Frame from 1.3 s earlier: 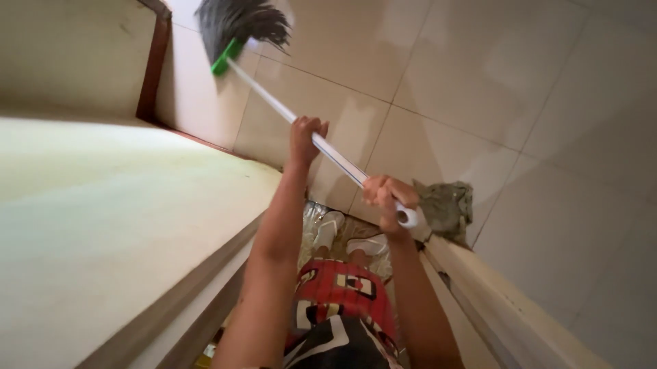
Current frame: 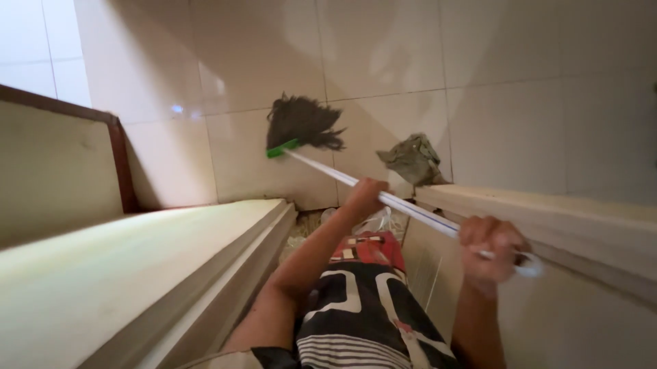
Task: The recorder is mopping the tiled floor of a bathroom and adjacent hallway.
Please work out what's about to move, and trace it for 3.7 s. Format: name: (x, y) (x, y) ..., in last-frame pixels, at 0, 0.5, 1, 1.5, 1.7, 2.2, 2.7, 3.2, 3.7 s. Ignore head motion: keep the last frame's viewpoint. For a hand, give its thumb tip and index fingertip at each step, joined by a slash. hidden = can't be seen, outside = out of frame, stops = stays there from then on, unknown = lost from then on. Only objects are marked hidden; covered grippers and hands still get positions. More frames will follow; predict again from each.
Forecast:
string mop with white handle and green head: (337, 175) (383, 167) (419, 184) (372, 224) (384, 239) (407, 285) (418, 261) (389, 231) (395, 308)
left hand: (384, 201)/(385, 195) (416, 183)/(407, 188) (447, 213)/(446, 207) (404, 238)/(408, 230) (415, 254)/(421, 248) (444, 299)/(437, 295) (475, 314)/(468, 307) (419, 246)/(416, 239) (416, 316)/(422, 311)
right hand: (500, 241)/(495, 255) (467, 268)/(467, 290) (541, 309)/(531, 312) (524, 323)/(516, 342) (536, 359)/outside outside outside (472, 353)/(463, 366) outside

